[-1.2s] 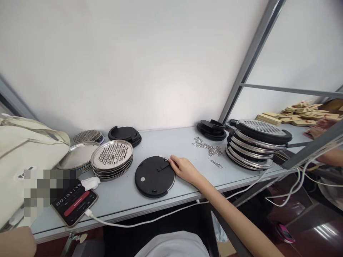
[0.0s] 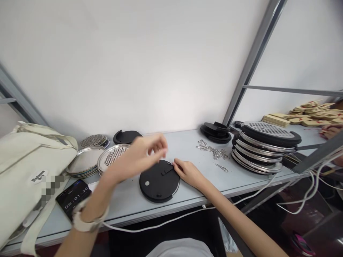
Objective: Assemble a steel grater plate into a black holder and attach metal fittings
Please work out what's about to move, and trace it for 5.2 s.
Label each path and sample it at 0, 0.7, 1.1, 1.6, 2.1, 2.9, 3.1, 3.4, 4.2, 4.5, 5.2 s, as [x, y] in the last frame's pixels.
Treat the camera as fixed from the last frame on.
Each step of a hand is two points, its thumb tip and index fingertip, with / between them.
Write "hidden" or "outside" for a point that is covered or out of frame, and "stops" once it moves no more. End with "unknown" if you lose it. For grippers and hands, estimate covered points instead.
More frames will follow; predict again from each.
right hand: [175, 164]/[177, 170] [177, 164]/[176, 168] [176, 162]/[176, 167] [175, 162]/[176, 168] [173, 160]/[173, 166] stops

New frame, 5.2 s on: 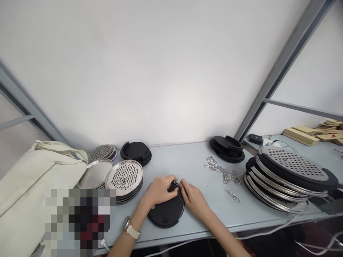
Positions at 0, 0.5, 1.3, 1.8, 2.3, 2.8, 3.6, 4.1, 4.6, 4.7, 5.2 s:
left hand: [176, 189]/[177, 182] [176, 188]/[174, 185] [176, 188]/[174, 185] [175, 192]/[174, 189] [177, 191]/[179, 185] [176, 190]/[176, 186] [177, 190]/[179, 184] [177, 190]/[178, 184] [177, 190]/[177, 184] [177, 190]/[177, 184] [176, 190]/[175, 187]

